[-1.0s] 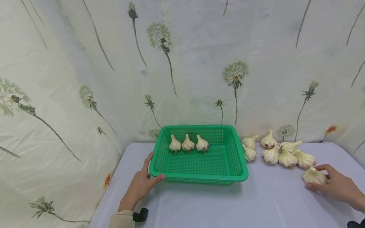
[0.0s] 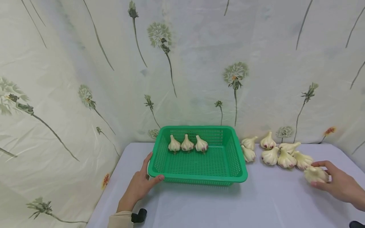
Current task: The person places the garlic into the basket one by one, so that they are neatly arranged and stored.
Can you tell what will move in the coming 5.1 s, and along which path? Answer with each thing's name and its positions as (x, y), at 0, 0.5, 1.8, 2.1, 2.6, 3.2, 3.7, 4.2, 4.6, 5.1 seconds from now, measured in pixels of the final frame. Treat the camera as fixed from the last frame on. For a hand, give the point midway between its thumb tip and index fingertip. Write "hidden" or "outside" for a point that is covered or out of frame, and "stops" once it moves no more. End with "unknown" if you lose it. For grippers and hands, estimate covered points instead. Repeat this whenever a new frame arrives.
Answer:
white garlic bulb: (315, 175) (297, 164) (244, 134) (232, 130) (219, 129) (213, 133) (213, 138) (212, 142) (214, 144) (213, 145)
right hand: (312, 172) (295, 161) (244, 134) (234, 130) (222, 128) (218, 133) (218, 140) (218, 143) stops

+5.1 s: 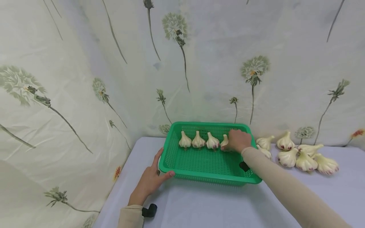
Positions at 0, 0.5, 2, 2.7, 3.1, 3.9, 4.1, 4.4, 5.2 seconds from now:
white garlic bulb: (265, 153) (265, 153) (265, 153) (265, 156) (265, 158) (265, 159) (264, 159) (264, 158) (263, 133)
right hand: (231, 145) (230, 146) (270, 144) (264, 154) (265, 154) (267, 156) (267, 157) (266, 156) (266, 133)

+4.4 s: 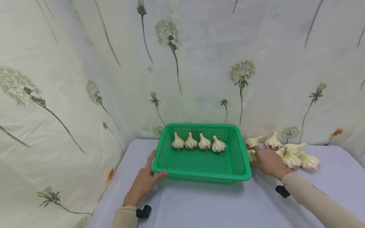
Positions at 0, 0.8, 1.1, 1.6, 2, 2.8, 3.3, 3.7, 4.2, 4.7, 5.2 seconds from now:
white garlic bulb: (252, 156) (250, 132) (243, 129) (227, 130) (214, 132) (195, 134) (184, 141) (177, 146) (176, 150) stops
right hand: (255, 155) (254, 133) (246, 128) (231, 129) (218, 132) (201, 135) (192, 144) (184, 145) (183, 149) stops

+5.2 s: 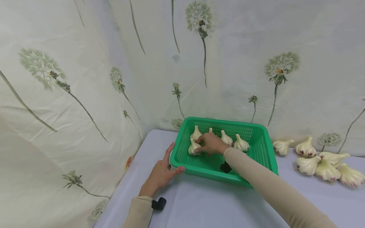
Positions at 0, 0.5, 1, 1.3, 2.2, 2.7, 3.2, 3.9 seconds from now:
right hand: (201, 148) (202, 147) (203, 147) (207, 145) (281, 139) (317, 153) (315, 160) (302, 163)

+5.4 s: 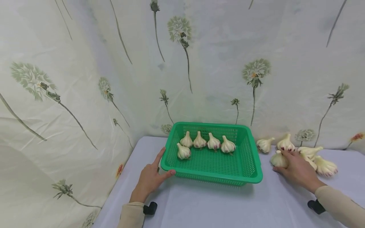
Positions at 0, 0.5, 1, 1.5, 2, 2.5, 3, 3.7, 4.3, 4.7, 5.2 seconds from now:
white garlic bulb: (279, 160) (279, 152) (277, 139) (253, 134) (233, 135) (218, 139) (207, 148) (198, 151) stops
right hand: (280, 157) (281, 152) (278, 140) (257, 134) (236, 137) (222, 137) (213, 149) (205, 150) (206, 152) (204, 149) (205, 147)

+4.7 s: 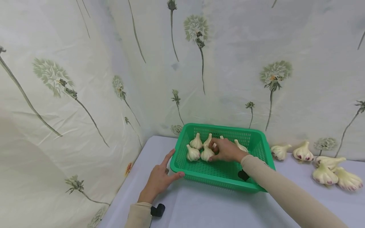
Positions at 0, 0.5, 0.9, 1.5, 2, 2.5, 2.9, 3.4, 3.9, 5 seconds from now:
white garlic bulb: (325, 175) (325, 175) (325, 175) (325, 175) (325, 175) (325, 175) (323, 175) (321, 176) (319, 181) (320, 165)
right hand: (215, 152) (216, 150) (235, 141) (285, 136) (328, 158) (334, 168) (327, 174) (323, 177) (322, 180) (322, 161)

